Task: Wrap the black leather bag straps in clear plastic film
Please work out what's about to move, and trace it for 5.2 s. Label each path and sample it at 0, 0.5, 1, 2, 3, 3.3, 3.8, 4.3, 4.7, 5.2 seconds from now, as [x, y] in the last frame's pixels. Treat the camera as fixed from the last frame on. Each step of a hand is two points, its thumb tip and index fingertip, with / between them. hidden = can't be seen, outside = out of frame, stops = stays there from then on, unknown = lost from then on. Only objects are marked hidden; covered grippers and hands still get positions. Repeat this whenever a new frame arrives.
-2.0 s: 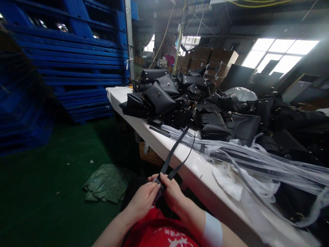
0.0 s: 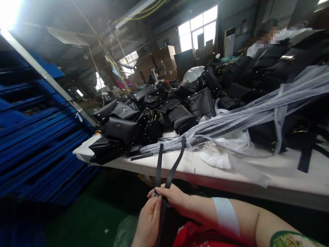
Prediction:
pair of black leather straps in a plastic sleeve: [161, 189] [169, 191] [173, 185] [158, 184] [158, 164] [168, 171] [173, 173] [175, 189] [182, 194] [184, 208]
left hand: [161, 197]/[165, 210] [168, 205]/[172, 212] unknown
right hand: [155, 186]/[150, 193] [161, 189]/[158, 196] [168, 186]/[162, 190] [153, 182]/[148, 186] [155, 150]/[151, 157] [163, 164]/[158, 171] [170, 168]/[166, 174] [179, 160]/[178, 163] [175, 164]/[183, 174] [178, 178]/[187, 188]

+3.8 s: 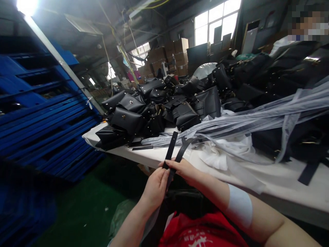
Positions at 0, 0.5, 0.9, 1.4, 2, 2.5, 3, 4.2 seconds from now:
pair of black leather straps in a plastic sleeve: [169, 167] [169, 181] [175, 187] [175, 199] [176, 202] [171, 202] [154, 183] [142, 150]
left hand: [169, 170]/[170, 182] [169, 187]/[168, 202] [173, 200]/[172, 219] [173, 215]/[173, 240] [167, 215]/[168, 235] [164, 210]/[168, 224] [153, 182]/[158, 193] [144, 150]/[149, 162]
right hand: [166, 161]/[161, 166] [176, 155]/[175, 158] [172, 158]/[178, 169] [173, 172]/[180, 183] [178, 176]/[182, 184] [184, 176]/[183, 183] [158, 169]/[161, 177] [142, 138]/[145, 146]

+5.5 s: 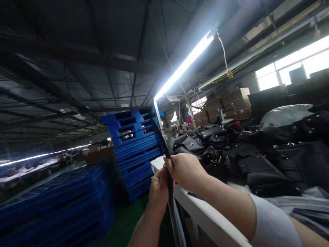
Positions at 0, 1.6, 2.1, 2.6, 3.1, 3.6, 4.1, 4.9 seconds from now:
pair of black leather straps in a plastic sleeve: [169, 175] hidden [230, 239] [223, 233] [232, 239] [239, 244] [240, 246] outside
blue lighter: hidden hidden hidden outside [263, 246] outside outside outside

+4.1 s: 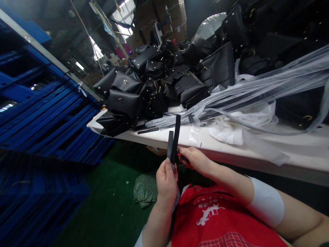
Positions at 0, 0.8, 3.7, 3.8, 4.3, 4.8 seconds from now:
pair of black leather straps in a plastic sleeve: [172, 155] [176, 158] [180, 159] [189, 154] outside outside
blue lighter: [182, 157] [187, 159] [191, 161] [201, 158] outside outside
left hand: [169, 159]/[176, 168] [173, 161]/[179, 171] [178, 161]/[181, 173] [188, 157]/[189, 171] outside outside
right hand: [177, 147]/[186, 164] [182, 148]/[190, 166] [186, 150]/[193, 166] [196, 146]/[202, 165] outside outside

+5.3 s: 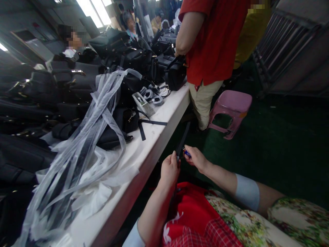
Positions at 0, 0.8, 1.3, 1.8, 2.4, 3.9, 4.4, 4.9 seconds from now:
pair of black leather straps in a plastic sleeve: [179, 152] [177, 152] [154, 158] outside outside hidden outside outside
blue lighter: [187, 154] [186, 154] [175, 156] [142, 123] [142, 122] [142, 130] stops
left hand: [178, 150]/[178, 162] [176, 150]/[177, 162] [156, 154]/[160, 168] [40, 244]/[76, 241] outside unknown
right hand: [184, 145]/[187, 159] [182, 145]/[186, 159] [173, 147]/[177, 162] [144, 124]/[146, 123] [147, 122]/[148, 120] outside unknown

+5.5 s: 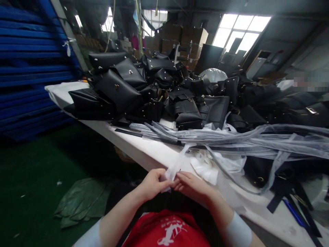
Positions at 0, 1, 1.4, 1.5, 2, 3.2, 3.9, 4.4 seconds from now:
clear plastic film sleeve: [174, 169] [171, 181] [168, 196] [166, 195] [174, 180] [163, 182] [165, 188] [160, 184]
left hand: [175, 181]/[169, 184] [172, 184]/[169, 189] [155, 224]/[153, 226] [151, 230]/[148, 232] [181, 162]/[177, 173] [161, 191]/[156, 196] [170, 177]/[170, 179] [165, 184]/[159, 186]
right hand: [177, 173]/[173, 181] [165, 211]/[163, 197] [179, 164]/[177, 166] [176, 163]/[174, 164] [180, 166]/[175, 168] [176, 164]/[174, 165] [161, 213]/[160, 221] [178, 174]/[178, 168]

